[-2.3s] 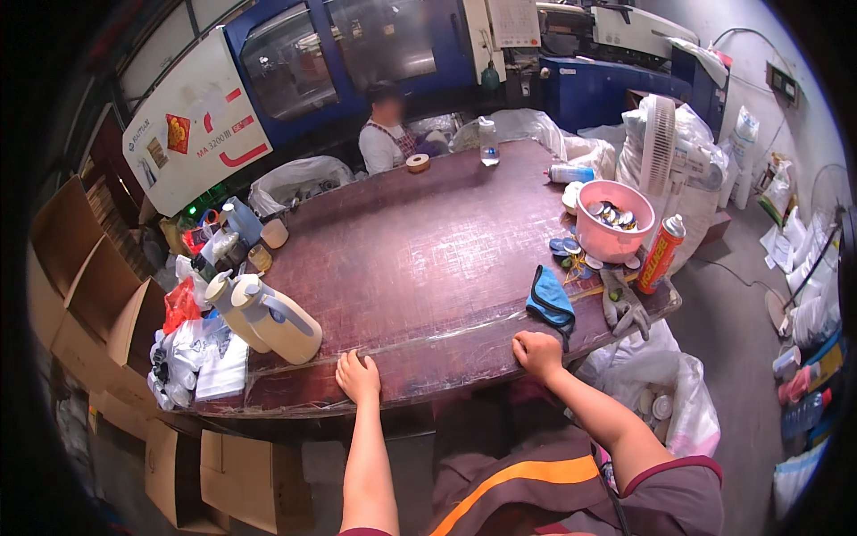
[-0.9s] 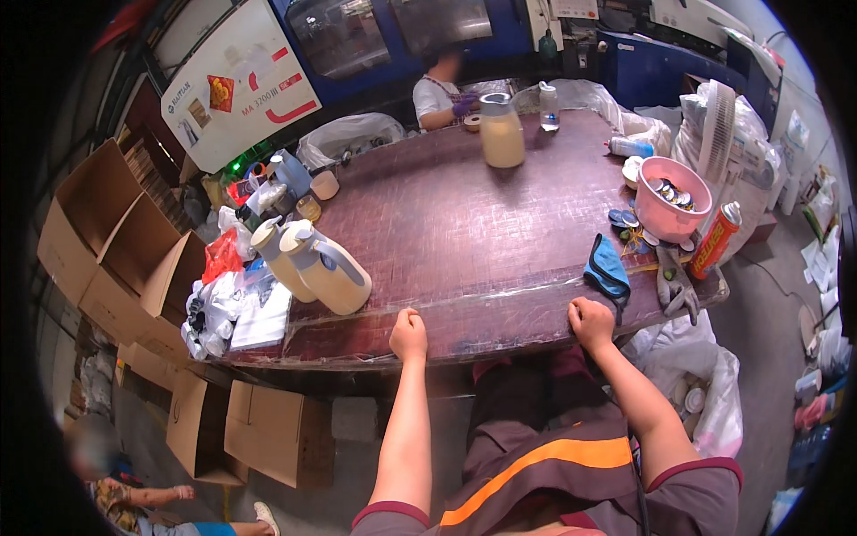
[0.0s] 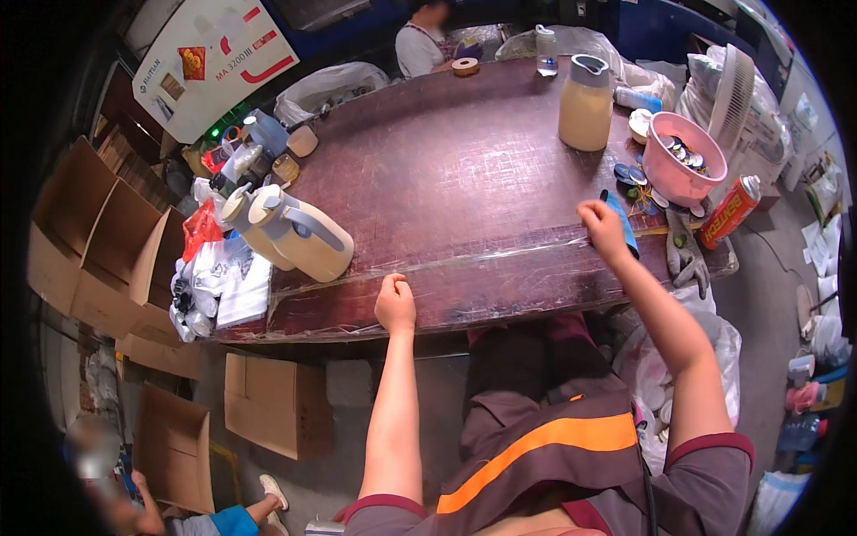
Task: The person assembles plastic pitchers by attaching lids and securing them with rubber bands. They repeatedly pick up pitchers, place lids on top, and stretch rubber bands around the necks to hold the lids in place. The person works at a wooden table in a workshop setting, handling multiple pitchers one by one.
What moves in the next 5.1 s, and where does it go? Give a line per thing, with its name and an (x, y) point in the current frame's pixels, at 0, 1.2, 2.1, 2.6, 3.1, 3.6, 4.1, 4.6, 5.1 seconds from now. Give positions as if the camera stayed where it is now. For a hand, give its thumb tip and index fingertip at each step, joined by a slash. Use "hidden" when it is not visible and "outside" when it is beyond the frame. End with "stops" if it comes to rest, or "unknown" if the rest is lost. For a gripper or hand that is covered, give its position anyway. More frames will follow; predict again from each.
cream pitcher with grey-blue handle: (585, 106) (577, 372) (601, 357) (598, 368) (560, 386) (531, 391) (535, 368) (529, 390) (536, 370)
white round pitcher lid: hidden hidden hidden (661, 367) (583, 354) (560, 385) (567, 327) (569, 392) (574, 334)
left hand: (398, 282)/(400, 278) (496, 302)/(500, 303) (531, 354)/(526, 347) (550, 370)/(548, 360) (539, 384)/(541, 369) (522, 347)/(526, 334) (564, 396)/(556, 383) (526, 346)/(527, 336) (553, 390)/(548, 370)
right hand: (580, 209)/(579, 211) (606, 292)/(607, 277) (640, 393)/(655, 401) (655, 385)/(661, 369) (574, 377)/(571, 329) (559, 409)/(538, 381) (557, 334)/(567, 306) (566, 409)/(547, 389) (563, 338)/(568, 310)

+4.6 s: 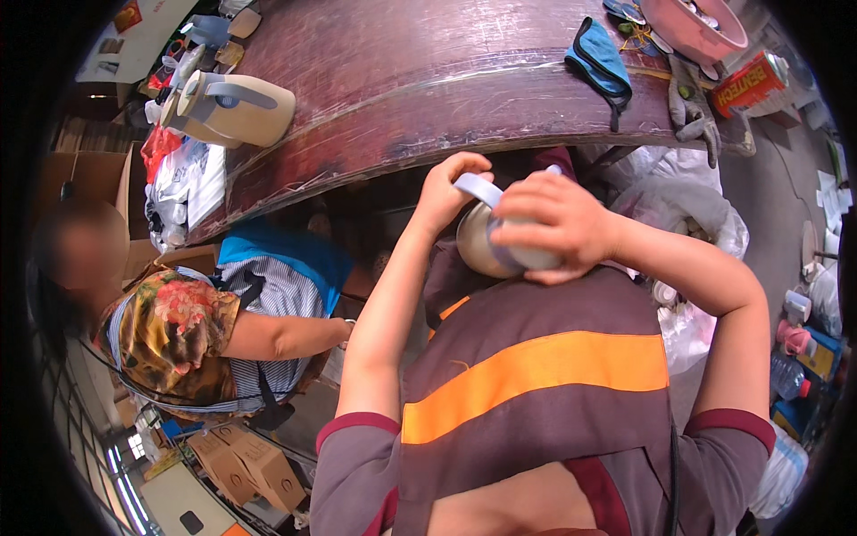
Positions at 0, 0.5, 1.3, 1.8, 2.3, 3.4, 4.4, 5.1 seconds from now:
cream pitcher with grey-blue handle: (490, 237) (496, 212) (497, 242) (513, 212) (502, 177) (461, 202) (473, 208) (486, 196)
white round pitcher lid: (530, 241) (546, 170) (512, 191) (516, 157) (484, 121) (431, 143) (466, 145) (506, 153)
round blue tag on yellow elastic band: hidden hidden hidden hidden (629, 15) (459, 219) (450, 212) (500, 198)
left hand: (489, 183)/(490, 172) (521, 238)/(515, 214) (483, 221)/(484, 205) (509, 209)/(507, 204) (504, 212)/(504, 200) (455, 210)/(460, 207) (435, 212)/(438, 210) (477, 235)/(464, 202)
right hand: (532, 265)/(502, 235) (531, 174)/(539, 142) (501, 231)/(484, 169) (493, 166)/(486, 115) (622, 20)/(628, 18) (486, 207)/(482, 202) (541, 197)/(532, 205) (495, 255)/(474, 212)

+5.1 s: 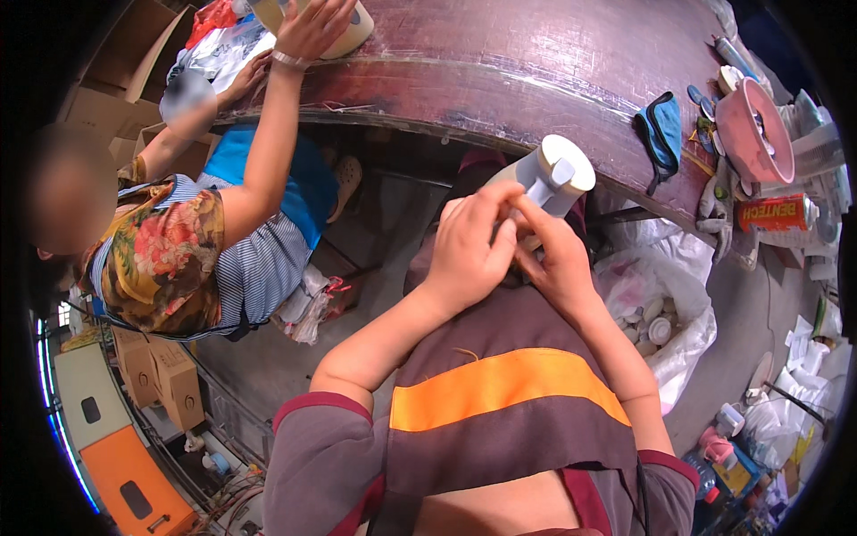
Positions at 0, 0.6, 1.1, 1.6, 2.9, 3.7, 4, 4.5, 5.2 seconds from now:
cream pitcher with grey-blue handle: (529, 192) (525, 215) (523, 215) (511, 214) (382, 65) (364, 47) (349, 32) (184, 156) (184, 156)
white round pitcher lid: (566, 163) (569, 173) (549, 151) (523, 150) outside outside outside outside outside
round blue tag on yellow elastic band: (538, 200) (572, 208) (586, 201) (523, 227) (354, 64) (337, 47) (308, 37) (335, 18) (335, 18)
left hand: (507, 221)/(510, 187) (515, 208)/(521, 209) (501, 194)/(504, 202) (483, 205)/(495, 187) (346, 82)/(331, 67) (323, 48)/(313, 32) (291, 42)/(282, 34) (431, 95)/(417, 70) (422, 88)/(412, 72)
right hand: (511, 248)/(514, 199) (561, 224)/(580, 230) (573, 213)/(586, 223) (536, 236)/(539, 242) (543, 258)/(543, 249) (538, 267)/(540, 260) (537, 263)/(540, 256) (538, 264)/(542, 256) (627, 103)/(629, 89)

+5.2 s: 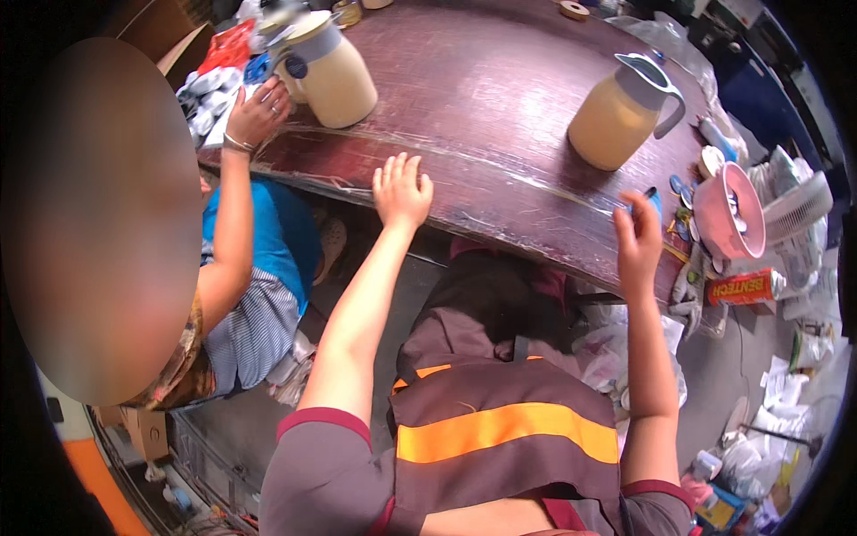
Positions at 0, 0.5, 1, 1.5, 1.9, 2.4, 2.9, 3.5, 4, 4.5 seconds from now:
cream pitcher with grey-blue handle: (620, 115) (611, 120) (571, 186) (521, 337) (531, 336) (540, 333) (544, 329) stops
left hand: (425, 175)/(417, 156) (428, 176)/(417, 156) (435, 192)/(418, 171) (555, 330)/(545, 306) (551, 331)/(545, 311) (557, 330)/(556, 308) (557, 330)/(553, 313) (553, 332)/(549, 315) (555, 330)/(552, 313) (557, 328)/(556, 310)
right hand: (619, 214)/(622, 199) (634, 104)/(634, 93) (624, 242)/(624, 230) (571, 334)/(573, 327) (597, 399)/(598, 404) (594, 381)/(595, 385) (591, 373)/(594, 375) (590, 373)/(583, 377) (600, 375)/(593, 382) (602, 376)/(607, 374)

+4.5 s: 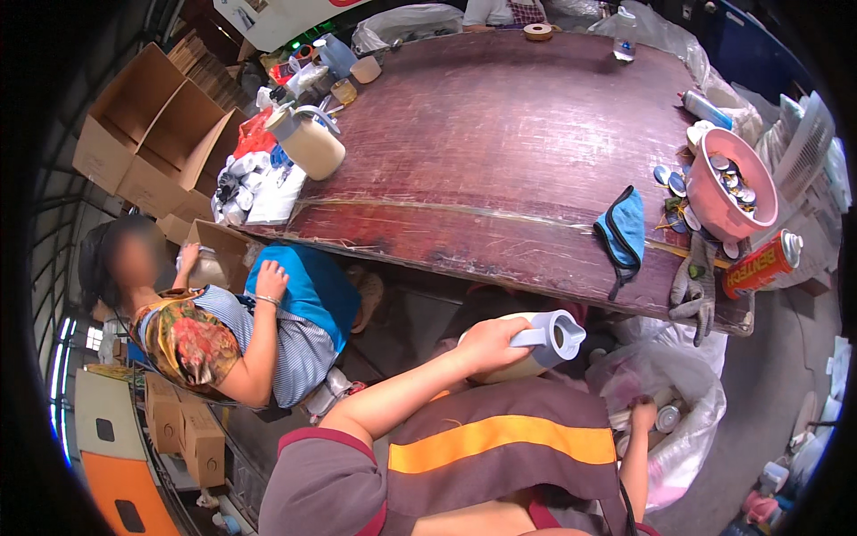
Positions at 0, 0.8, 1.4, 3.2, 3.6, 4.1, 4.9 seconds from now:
cream pitcher with grey-blue handle: (525, 347) (503, 346) (481, 344) (497, 343) (482, 337) (485, 350) (489, 351)
white round pitcher lid: hidden (567, 326) (515, 321) (535, 320) (502, 298) (499, 330) (518, 322)
left hand: (533, 347)/(534, 331) (515, 350)/(517, 332) (469, 334)/(472, 315) (481, 361)/(480, 346) (450, 302)/(452, 302) (456, 316)/(456, 320) (479, 341)/(478, 331)
right hand: (633, 397)/(640, 395) (580, 322)/(594, 300) (501, 336)/(511, 292) (515, 333)/(547, 297) (506, 370)/(520, 334) (482, 376)/(472, 328) (497, 344)/(506, 299)

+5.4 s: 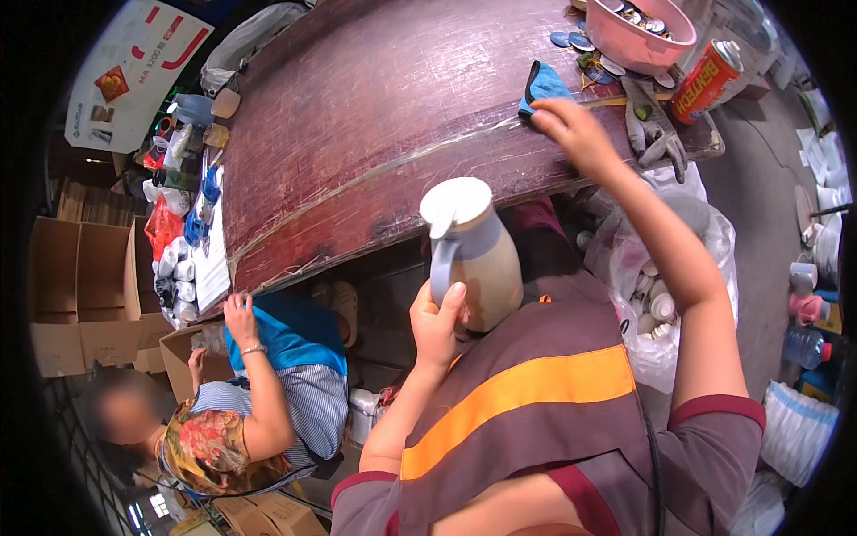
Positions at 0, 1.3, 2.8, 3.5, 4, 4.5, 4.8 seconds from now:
cream pitcher with grey-blue handle: (475, 263) (484, 266) (482, 259) (470, 279) (469, 286) (473, 284) (477, 290)
white round pitcher lid: (455, 202) (476, 205) (506, 222) (477, 228) (494, 236) (511, 235) (521, 242)
round blue tag on yellow elastic band: hidden (501, 277) (458, 294) (525, 268) (529, 292) hidden hidden
left hand: (463, 285)/(464, 293) (461, 281)/(469, 267) (445, 299)/(443, 294) (437, 285)/(445, 305) (478, 304)/(481, 314) (521, 326)/(523, 311) (530, 324)/(530, 311)
right hand: (540, 121)/(537, 107) (500, 258)/(493, 252) (463, 331)/(448, 283) (519, 284)/(538, 281) (520, 280)/(540, 282) (520, 295)/(519, 292) (524, 308)/(522, 301)

